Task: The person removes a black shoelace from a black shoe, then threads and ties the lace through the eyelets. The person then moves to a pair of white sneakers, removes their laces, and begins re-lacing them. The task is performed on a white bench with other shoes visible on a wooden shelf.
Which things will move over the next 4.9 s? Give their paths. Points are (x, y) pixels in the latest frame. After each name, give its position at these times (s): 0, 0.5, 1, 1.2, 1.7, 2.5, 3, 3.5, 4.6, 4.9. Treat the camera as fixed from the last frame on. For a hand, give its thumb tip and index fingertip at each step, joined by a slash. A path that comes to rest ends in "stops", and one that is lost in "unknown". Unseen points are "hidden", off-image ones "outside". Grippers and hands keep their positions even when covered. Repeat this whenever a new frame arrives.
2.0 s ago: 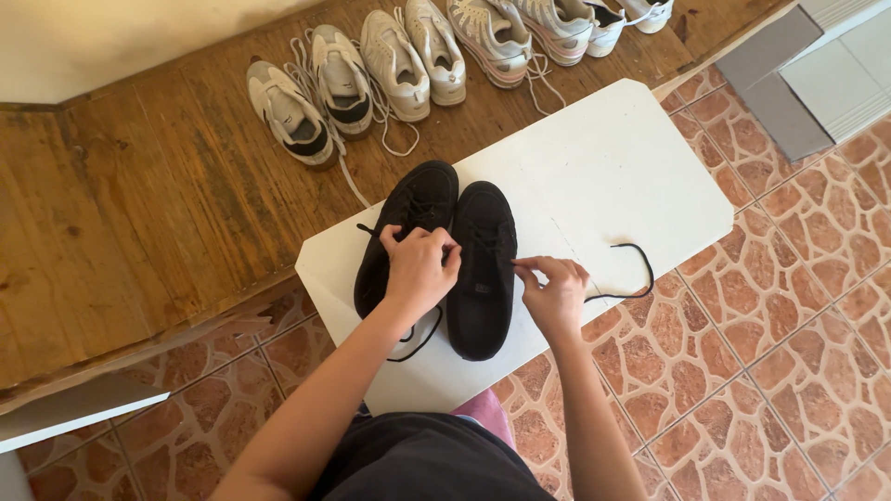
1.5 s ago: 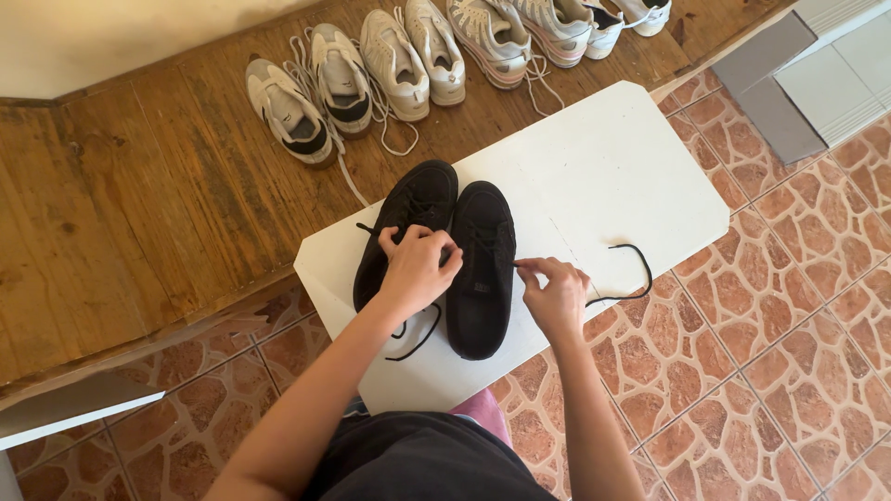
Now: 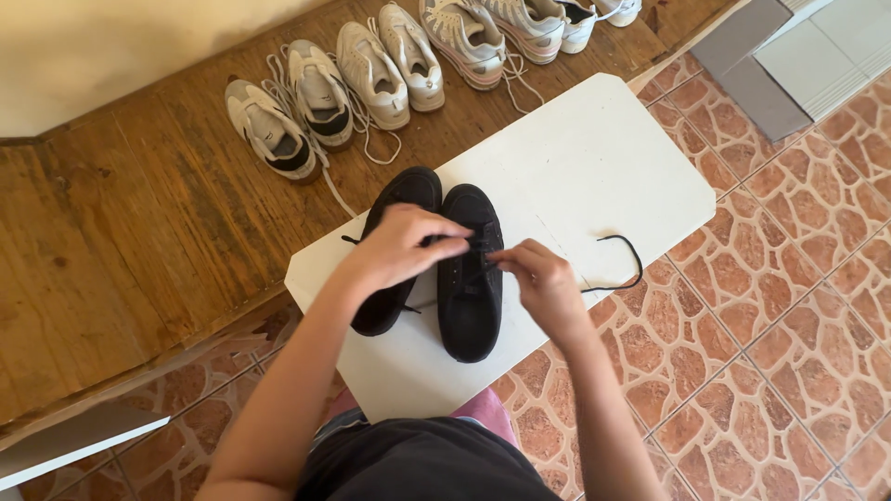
black shoelace: (490, 260) (498, 262) (496, 265) (498, 264) (499, 265) (498, 265) (498, 265) (498, 264) (530, 270) (501, 267)
left hand: (461, 249)/(463, 236) (484, 263)/(485, 254) (477, 262)/(470, 262) (477, 268)/(472, 267) (480, 273)/(472, 270) (489, 281)/(483, 272) (483, 271)/(477, 271) (485, 270)/(481, 269) (461, 285)/(438, 276) (462, 282)/(445, 272)
right hand: (506, 266)/(496, 259) (495, 254)/(502, 248) (498, 276)/(499, 268) (502, 274)/(497, 267) (504, 275)/(498, 269) (500, 275)/(498, 269) (501, 275)/(497, 269) (505, 270)/(498, 272) (554, 286)/(558, 277) (503, 272)/(504, 270)

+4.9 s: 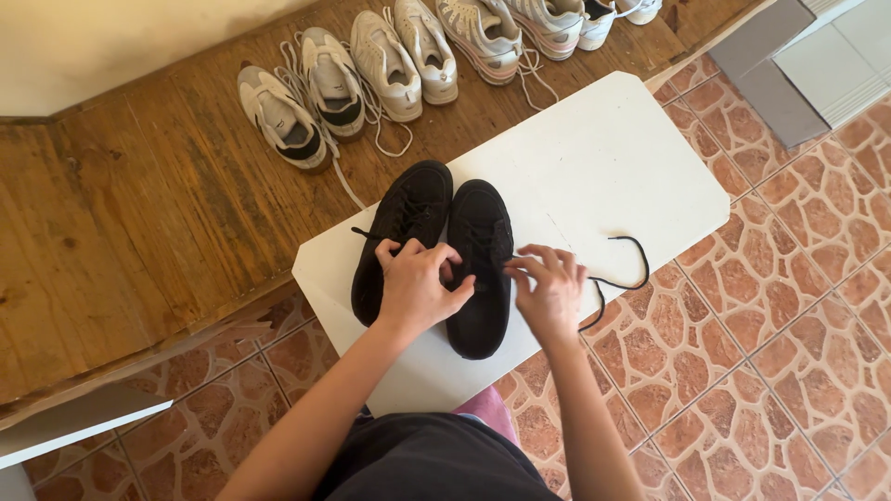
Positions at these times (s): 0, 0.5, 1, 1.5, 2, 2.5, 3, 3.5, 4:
black shoelace: (510, 266) (516, 270) (471, 230) (511, 230) (508, 239) (469, 253) (470, 260) (477, 260) (479, 259)
left hand: (471, 280)/(454, 269) (470, 278)/(454, 266) (479, 170)/(514, 208) (507, 240)/(485, 264) (463, 253)/(455, 238) (451, 266)/(452, 256) (447, 250)/(447, 266) (407, 311)/(402, 308) (447, 260)/(451, 252)
right hand: (511, 271)/(512, 269) (520, 248)/(514, 264) (464, 244)/(453, 264) (574, 180)/(534, 175) (548, 193)/(538, 180) (476, 262)/(472, 250) (468, 258)/(478, 255) (505, 262)/(512, 249) (502, 270)/(503, 264)

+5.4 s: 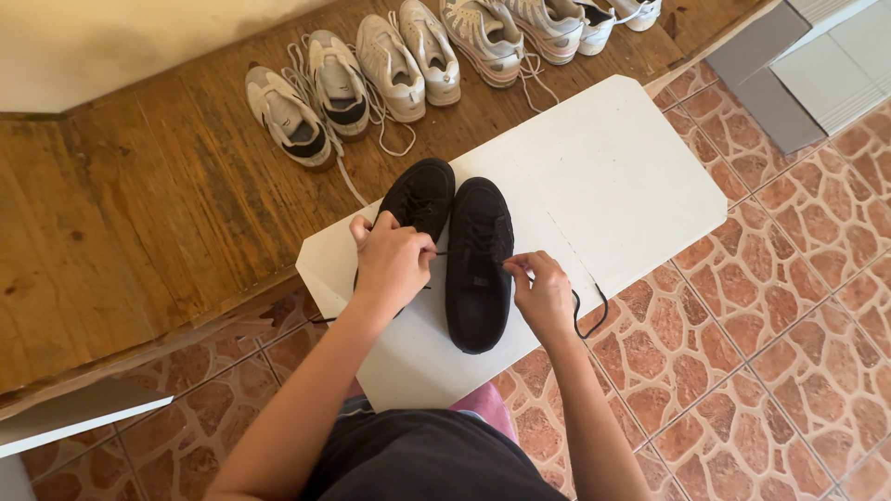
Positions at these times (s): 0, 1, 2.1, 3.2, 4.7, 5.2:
black shoelace: (483, 256) (521, 253) (494, 236) (465, 260) (463, 272) (452, 284)
left hand: (422, 251)/(427, 257) (511, 277)/(531, 280) (486, 207)/(493, 208) (455, 270)/(458, 260) (463, 272)/(458, 255) (444, 290)/(447, 284)
right hand: (510, 265)/(509, 265) (539, 212)/(528, 210) (510, 252)/(501, 244) (475, 265)/(478, 260) (485, 280)/(494, 262) (468, 283)/(460, 269)

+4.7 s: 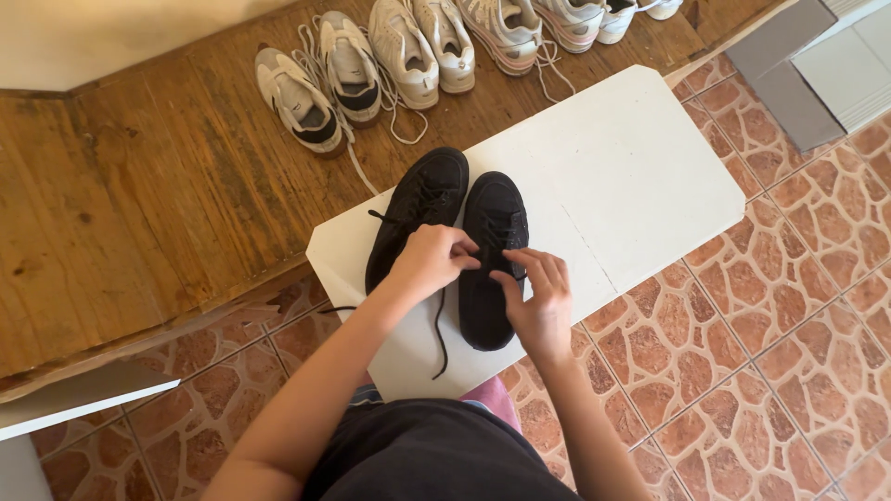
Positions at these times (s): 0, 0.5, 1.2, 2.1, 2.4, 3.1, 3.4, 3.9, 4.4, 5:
black shoelace: (476, 264) (466, 277) (459, 273) (512, 257) (508, 265) (514, 266) (513, 265) (514, 266) (514, 271) (495, 266)
left hand: (476, 264)/(471, 246) (458, 282)/(460, 277) (520, 214)/(518, 219) (524, 255)/(534, 241) (499, 249)/(495, 248) (509, 276)/(503, 273) (507, 273)/(498, 269) (509, 276)/(502, 272) (509, 282)/(499, 275) (492, 283)/(457, 236)
right hand: (499, 273)/(510, 255) (481, 275)/(474, 262) (490, 273)/(469, 261) (535, 239)/(543, 235) (509, 285)/(517, 266) (519, 278)/(518, 268) (517, 279)/(519, 269) (518, 278)/(518, 268) (518, 278)/(513, 279) (510, 287)/(510, 275)

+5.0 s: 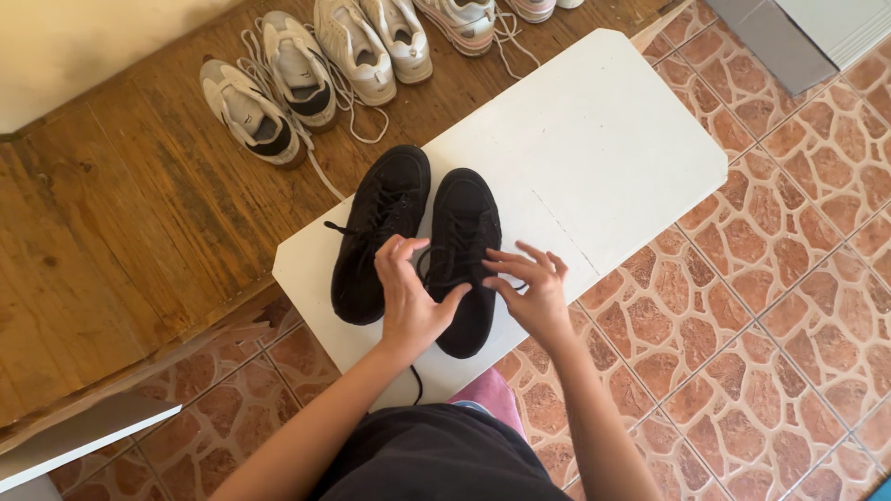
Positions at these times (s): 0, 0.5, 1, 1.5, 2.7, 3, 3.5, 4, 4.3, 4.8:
left hand: (467, 283)/(422, 240) (461, 287)/(437, 250) (430, 278)/(428, 274) (445, 272)/(445, 279) (440, 272)/(430, 243) (441, 277)/(432, 246) (446, 292)/(454, 279) (451, 295)/(455, 289) (447, 285)/(450, 271) (436, 261)/(445, 253)
right hand: (490, 283)/(489, 271) (501, 276)/(499, 262) (506, 273)/(505, 272) (457, 291)/(469, 282) (496, 282)/(501, 274) (493, 287)/(499, 274) (493, 284)/(499, 276) (481, 292)/(485, 277) (483, 290)/(490, 279) (483, 279)/(485, 265)

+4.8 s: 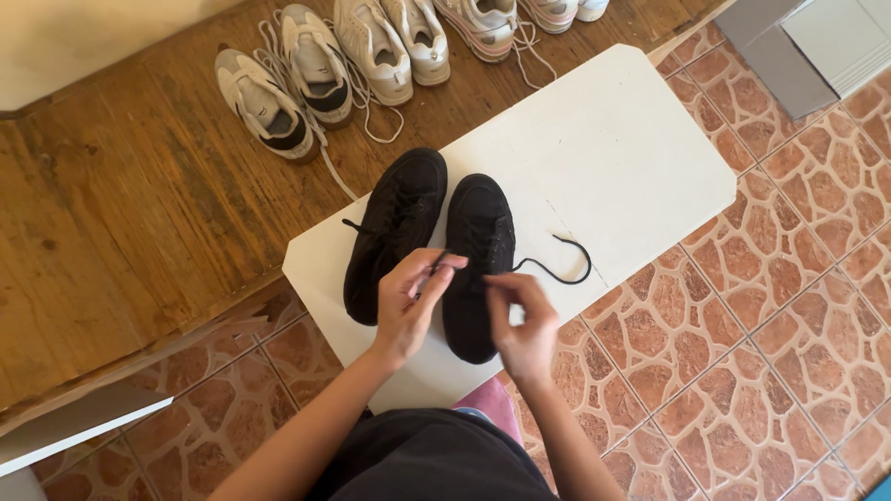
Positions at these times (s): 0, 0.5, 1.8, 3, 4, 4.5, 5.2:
black shoelace: (477, 276) (469, 261) (496, 291) (489, 266) (489, 269) (493, 275) (489, 281)
left hand: (449, 270)/(458, 262) (450, 229)/(470, 223) (459, 299)/(453, 291) (489, 276)/(474, 270) (493, 266)/(475, 268) (493, 256)/(475, 261) (430, 280)/(428, 283)
right hand: (492, 290)/(494, 276) (481, 282)/(466, 272) (521, 287)/(512, 289) (500, 260)/(499, 250) (492, 281)/(494, 258) (486, 290)/(501, 273) (532, 289)/(541, 292)

